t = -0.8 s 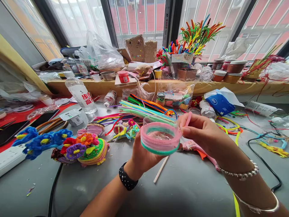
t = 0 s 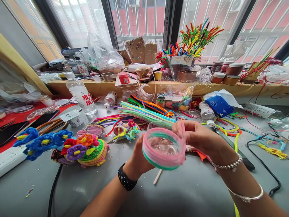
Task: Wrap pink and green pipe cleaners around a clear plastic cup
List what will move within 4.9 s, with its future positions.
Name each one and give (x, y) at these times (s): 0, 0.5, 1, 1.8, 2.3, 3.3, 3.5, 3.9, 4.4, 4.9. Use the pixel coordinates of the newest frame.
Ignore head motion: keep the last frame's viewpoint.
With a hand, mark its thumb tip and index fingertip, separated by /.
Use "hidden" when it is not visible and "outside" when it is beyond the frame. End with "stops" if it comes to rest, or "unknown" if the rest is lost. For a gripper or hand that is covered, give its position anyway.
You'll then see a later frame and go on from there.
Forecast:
clear plastic cup wrapped in green and pink: (163, 146) (162, 126) (155, 124) (152, 124) (156, 127) (166, 133) stops
pink pipe cleaner: (182, 142) (182, 122) (168, 112) (162, 111) (166, 113) (175, 119) (174, 119) (176, 119) stops
pink hot glue gun: (194, 150) (194, 150) (194, 150) (202, 141) (193, 122) (190, 126) (190, 126) (190, 127) stops
left hand: (147, 132)/(166, 141) (150, 122)/(161, 119) (147, 121)/(152, 116) (145, 121)/(149, 119) (149, 125)/(153, 123) (160, 128)/(165, 127) stops
right hand: (181, 138)/(182, 140) (199, 113)/(195, 115) (198, 143)/(204, 144) (202, 146)/(208, 144) (189, 129)/(200, 124) (188, 130)/(204, 125) (187, 130)/(202, 125) (188, 131)/(204, 128) (191, 131)/(205, 129) (192, 131)/(207, 129)

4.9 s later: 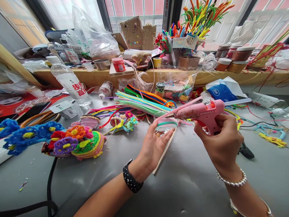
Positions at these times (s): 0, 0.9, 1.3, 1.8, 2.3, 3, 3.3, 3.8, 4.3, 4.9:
clear plastic cup wrapped in green and pink: (166, 125) (166, 125) (166, 124) (168, 122) (169, 123) (168, 122) (169, 122) (167, 121) (158, 115) (168, 125)
pink pipe cleaner: (178, 108) (179, 109) (180, 109) (186, 111) (192, 113) (193, 113) (194, 113) (195, 117) (177, 96) (190, 114)
pink hot glue gun: (206, 113) (210, 113) (214, 113) (225, 116) (234, 118) (236, 117) (237, 118) (238, 116) (215, 118) (233, 143)
left hand: (159, 120)/(165, 119) (159, 120)/(164, 118) (158, 120)/(164, 117) (160, 119)/(165, 115) (159, 117)/(169, 115) (159, 117)/(168, 115) (159, 117)/(169, 113) (157, 116)/(164, 113) (150, 112)/(164, 112) (156, 114)/(180, 121)
right hand: (194, 121)/(210, 118) (199, 122)/(215, 119) (202, 123)/(220, 120) (210, 124)/(227, 123) (217, 128)/(237, 128) (218, 127)/(240, 126) (219, 127)/(239, 126) (222, 124)/(244, 125) (209, 124)/(217, 128) (199, 137)/(181, 117)

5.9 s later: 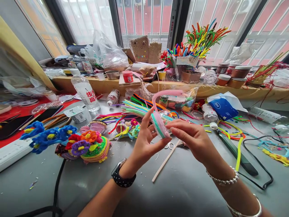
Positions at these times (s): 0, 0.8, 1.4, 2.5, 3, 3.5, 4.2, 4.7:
clear plastic cup wrapped in green and pink: (161, 124) (164, 128) (164, 129) (164, 129) (164, 128) (164, 129) (164, 128) (169, 132)
pink pipe cleaner: (162, 93) (175, 101) (180, 105) (179, 107) (179, 108) (182, 108) (175, 102) (206, 128)
left hand: (172, 139)/(155, 107) (173, 142)/(160, 111) (173, 143)/(161, 112) (172, 141)/(160, 113) (172, 141)/(158, 112) (172, 142)/(160, 115) (170, 141)/(160, 114) (171, 147)/(165, 116)
right hand: (171, 131)/(164, 130) (170, 139)/(166, 138) (168, 138)/(167, 141) (167, 137)/(165, 140) (167, 136)/(164, 139) (168, 138)/(164, 139) (172, 133)/(167, 135) (195, 138)/(208, 109)

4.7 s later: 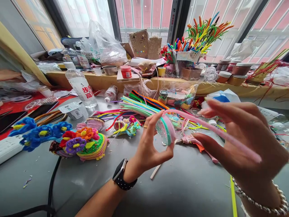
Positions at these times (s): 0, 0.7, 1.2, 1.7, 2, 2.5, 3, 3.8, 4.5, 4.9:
clear plastic cup wrapped in green and pink: (168, 129) (168, 129) (163, 127) (160, 124) stops
pink pipe cleaner: (208, 125) (185, 123) (181, 128) (191, 142) (190, 142) (184, 127) (185, 131) (188, 140) (186, 144) (186, 145)
left hand: (170, 144)/(164, 113) (170, 144)/(165, 114) (168, 140)/(159, 111) (166, 137)/(155, 110) (166, 137)/(154, 109) (167, 137)/(156, 109) (168, 135)/(157, 112) (169, 138)/(160, 113) (168, 133)/(160, 114) (167, 132)/(159, 114)
right hand: (197, 135)/(214, 103) (197, 139)/(190, 133) (190, 144)/(181, 137) (179, 142)/(169, 139) (176, 141)/(170, 140) (185, 132)/(174, 132) (185, 135)/(174, 132) (246, 181)/(176, 119) (206, 211)/(169, 116) (199, 214)/(168, 117)

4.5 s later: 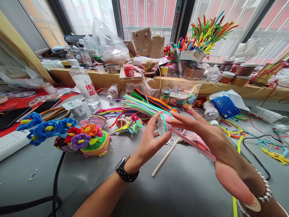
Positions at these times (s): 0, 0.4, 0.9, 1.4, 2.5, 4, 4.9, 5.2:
clear plastic cup wrapped in green and pink: (164, 125) (164, 124) (163, 124) (163, 124) (168, 128) stops
pink pipe cleaner: (190, 142) (190, 143) (189, 144) (188, 143) (181, 148) (180, 148) (176, 145) (174, 142)
left hand: (171, 131)/(163, 113) (171, 130)/(163, 112) (171, 129)/(162, 112) (170, 129)/(162, 112) (174, 141)/(169, 113) (174, 141)/(168, 114) (177, 145)/(170, 114) (175, 143)/(168, 114)
right hand: (212, 206)/(174, 113) (204, 208)/(173, 115) outside/(172, 117) outside/(172, 116) (181, 131)/(178, 115) (179, 133)/(174, 114) (178, 135)/(176, 114) (176, 133)/(182, 116)

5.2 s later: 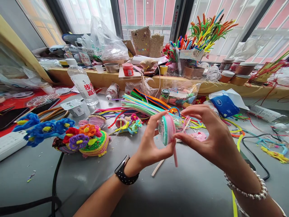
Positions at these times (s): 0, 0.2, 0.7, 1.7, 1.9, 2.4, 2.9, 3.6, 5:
clear plastic cup wrapped in green and pink: (168, 129) (169, 130) (169, 130) (169, 129) (169, 129) (169, 128) (170, 128) (172, 130) (175, 140)
pink pipe cleaner: (174, 142) (174, 135) (173, 131) (172, 129) (173, 128) (173, 127) (174, 127) (177, 130) (177, 139)
left hand: (174, 143)/(168, 114) (173, 145)/(169, 114) (173, 145)/(169, 114) (175, 145)/(167, 111) (176, 145)/(167, 111) (176, 143)/(167, 111) (177, 145)/(167, 110) (178, 147)/(171, 113) (182, 149)/(188, 153)
right hand: (176, 133)/(181, 116) (183, 121)/(180, 117) (176, 133)/(172, 135) (175, 128)/(168, 124) (176, 129)/(169, 124) (176, 132)/(172, 137) (177, 135)/(169, 137) (180, 130)/(174, 142) (195, 140)/(189, 156)

